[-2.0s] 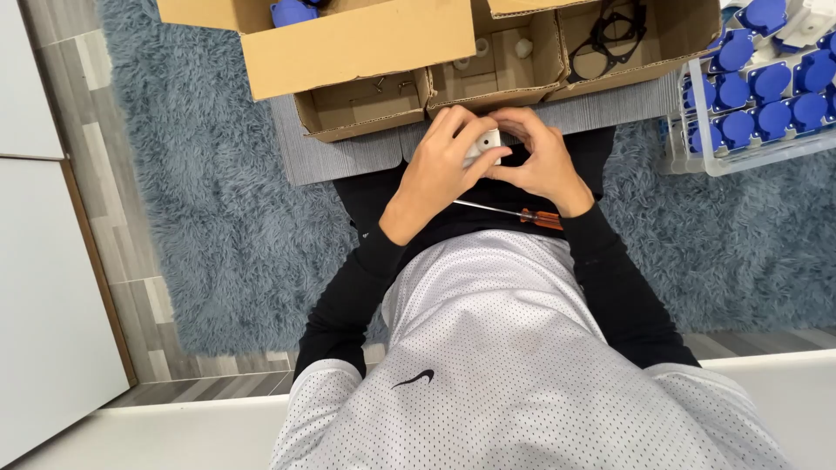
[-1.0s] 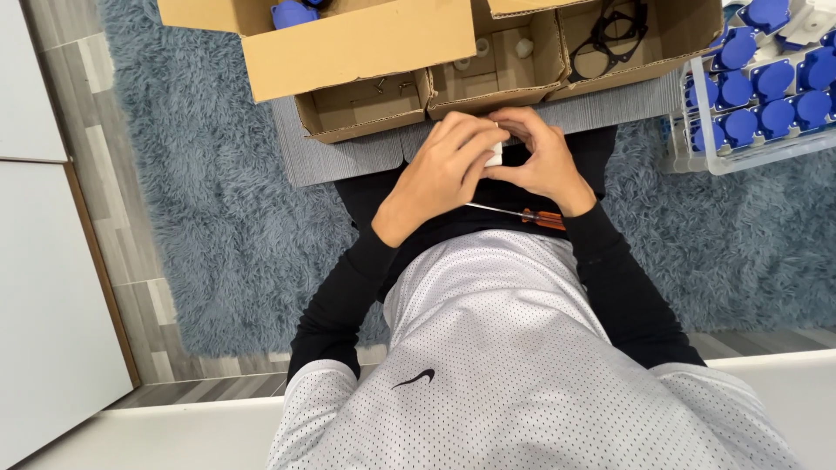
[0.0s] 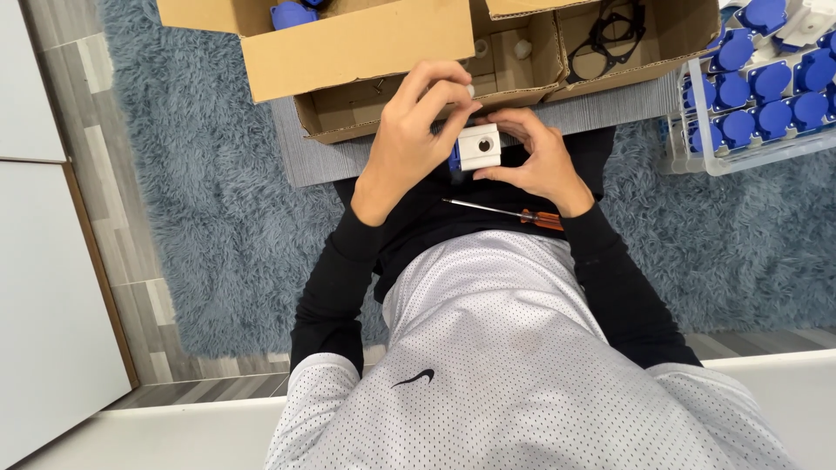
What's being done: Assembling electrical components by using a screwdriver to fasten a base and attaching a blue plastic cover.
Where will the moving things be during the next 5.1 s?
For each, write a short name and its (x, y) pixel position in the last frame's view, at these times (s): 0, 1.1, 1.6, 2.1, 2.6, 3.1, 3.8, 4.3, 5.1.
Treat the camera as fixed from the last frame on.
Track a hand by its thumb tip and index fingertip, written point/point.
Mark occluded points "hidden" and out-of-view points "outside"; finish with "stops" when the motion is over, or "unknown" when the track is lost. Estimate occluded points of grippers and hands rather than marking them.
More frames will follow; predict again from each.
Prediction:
white socket housing with blue cover: (475, 148) (455, 149) (424, 152) (426, 150) (435, 150) stops
orange-handled screwdriver: (525, 215) (525, 215) (519, 215) (548, 193) (576, 167) (562, 159) (561, 160) (560, 163) (557, 168)
left hand: (472, 96)/(465, 105) (458, 172)/(479, 141) (422, 183)/(430, 132) (453, 166)/(419, 136) (457, 169)/(426, 134) (458, 170)/(428, 134) stops
right hand: (475, 181)/(489, 120) (558, 237)/(556, 211) (545, 236)/(538, 215) (582, 207)/(574, 184) (640, 160)/(636, 150) (620, 148)/(616, 142) (613, 143)/(611, 147) (602, 162)/(605, 153) (606, 148)/(593, 163)

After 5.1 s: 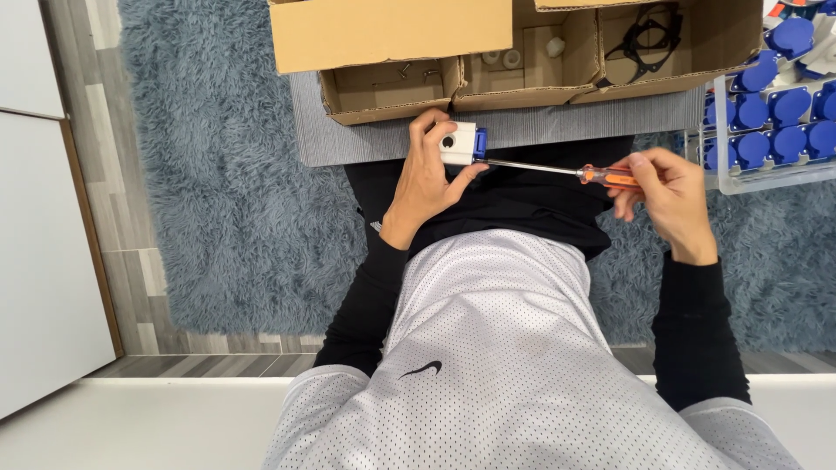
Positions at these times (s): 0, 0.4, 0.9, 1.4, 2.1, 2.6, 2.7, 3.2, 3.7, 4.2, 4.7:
right hand: (631, 157)/(615, 172) (627, 178)/(644, 154) (626, 166)/(628, 151) (632, 150)/(610, 168) (624, 168)/(618, 164) (627, 157)/(611, 171) (625, 166)/(622, 160) (622, 168)/(618, 160) (628, 159)/(620, 161) (634, 157)/(617, 157) (638, 151)/(625, 150)

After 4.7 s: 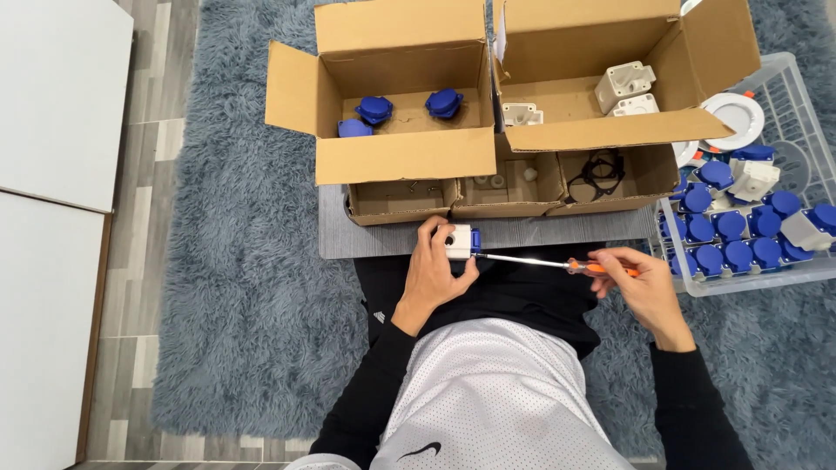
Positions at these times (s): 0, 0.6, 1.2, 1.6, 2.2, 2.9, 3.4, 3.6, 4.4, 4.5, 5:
orange-handled screwdriver: (566, 265) (569, 265) (577, 262) (584, 259) (595, 250) (579, 270) (574, 267) stops
left hand: (471, 258)/(453, 227) (474, 255)/(452, 229) (478, 246)/(482, 241) (440, 218)/(435, 216) (482, 258)/(462, 220) (465, 260)/(476, 229) (488, 264)/(473, 226) stops
right hand: (604, 254)/(593, 254) (600, 275)/(597, 260) (607, 278)/(610, 259) (619, 282)/(625, 259) (653, 254)/(654, 253) (629, 267)/(632, 265) (623, 264)/(625, 261) (620, 261)/(623, 261) (620, 258)/(622, 260) (616, 258)/(617, 261) (598, 285)/(609, 279)

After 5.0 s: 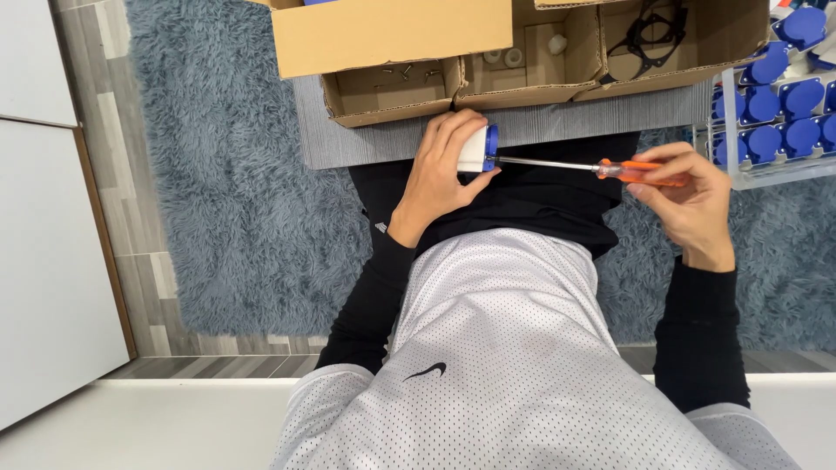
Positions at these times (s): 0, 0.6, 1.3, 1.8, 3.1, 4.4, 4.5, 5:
right hand: (632, 187)/(647, 179) (631, 180)/(642, 166) (634, 178)/(645, 157) (637, 169)/(642, 155) (637, 177)/(646, 163) (627, 186)/(640, 152) (652, 151)/(631, 162) (633, 181)/(642, 148)

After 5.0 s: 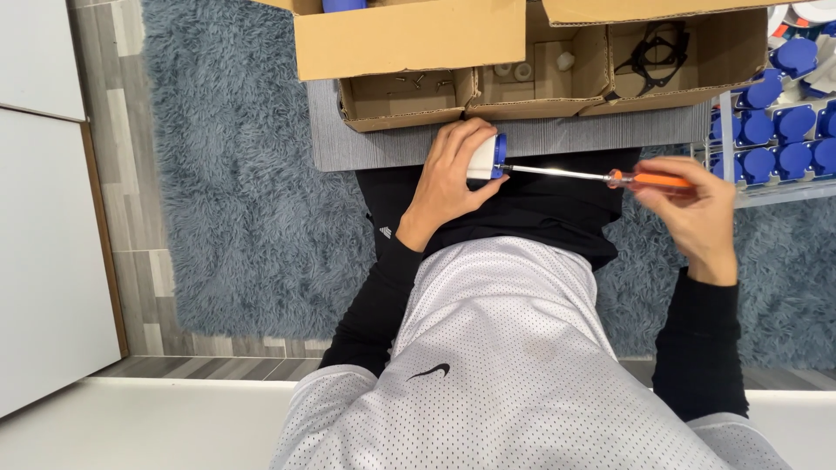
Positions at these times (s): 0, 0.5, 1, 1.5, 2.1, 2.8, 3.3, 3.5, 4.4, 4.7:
orange-handled screwdriver: (605, 178) (604, 179) (607, 179) (613, 178) (619, 176) (626, 163) (622, 168) (624, 170) (613, 178) (612, 177)
left hand: (508, 174)/(493, 130) (509, 175)/(494, 130) (497, 168)/(495, 127) (502, 162)/(498, 129) (459, 132)/(466, 131) (497, 164)/(478, 137) (507, 168)/(487, 127) (502, 165)/(492, 135) (503, 164)/(504, 148) (503, 163)/(505, 149)
right hand: (636, 193)/(645, 163) (642, 190)/(641, 168) (644, 185)/(650, 175) (646, 197)/(658, 182) (659, 198)/(669, 181) (690, 171)/(689, 163) (687, 173)/(687, 165) (693, 176)/(692, 168) (671, 182)/(674, 173) (671, 182)/(673, 171)

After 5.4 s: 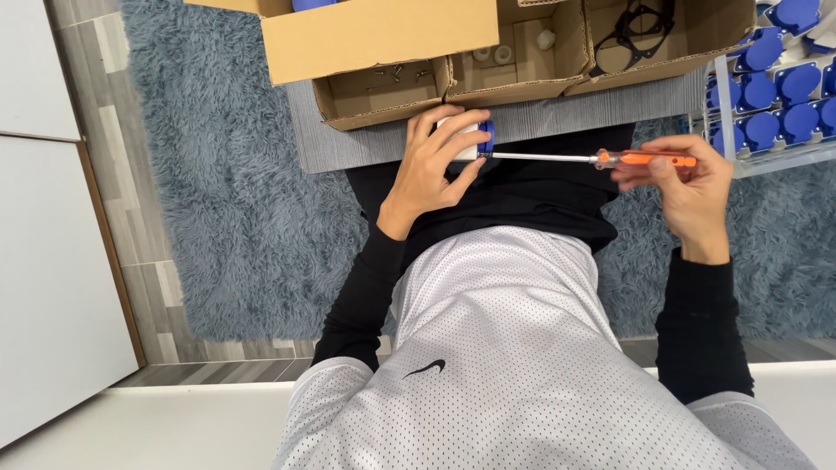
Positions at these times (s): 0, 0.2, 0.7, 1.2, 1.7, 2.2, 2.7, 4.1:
right hand: (652, 156)/(643, 148) (640, 163)/(639, 150) (640, 166)/(630, 143) (632, 176)/(642, 159) (630, 165)/(633, 153) (630, 155)/(627, 151) (639, 143)/(621, 150) (630, 157)/(627, 153)

